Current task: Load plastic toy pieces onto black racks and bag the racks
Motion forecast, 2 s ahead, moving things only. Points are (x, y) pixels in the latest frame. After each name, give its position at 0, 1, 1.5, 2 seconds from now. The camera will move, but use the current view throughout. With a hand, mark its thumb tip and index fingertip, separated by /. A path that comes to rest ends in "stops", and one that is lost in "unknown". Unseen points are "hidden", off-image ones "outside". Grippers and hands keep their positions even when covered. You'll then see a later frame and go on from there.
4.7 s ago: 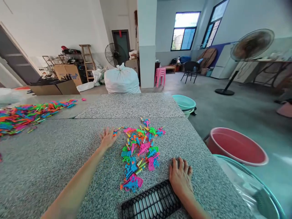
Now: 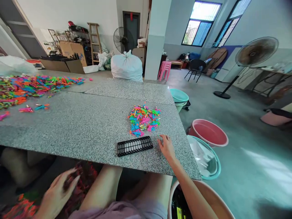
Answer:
left hand: (81, 174)/(80, 167) (100, 142)/(95, 137) stops

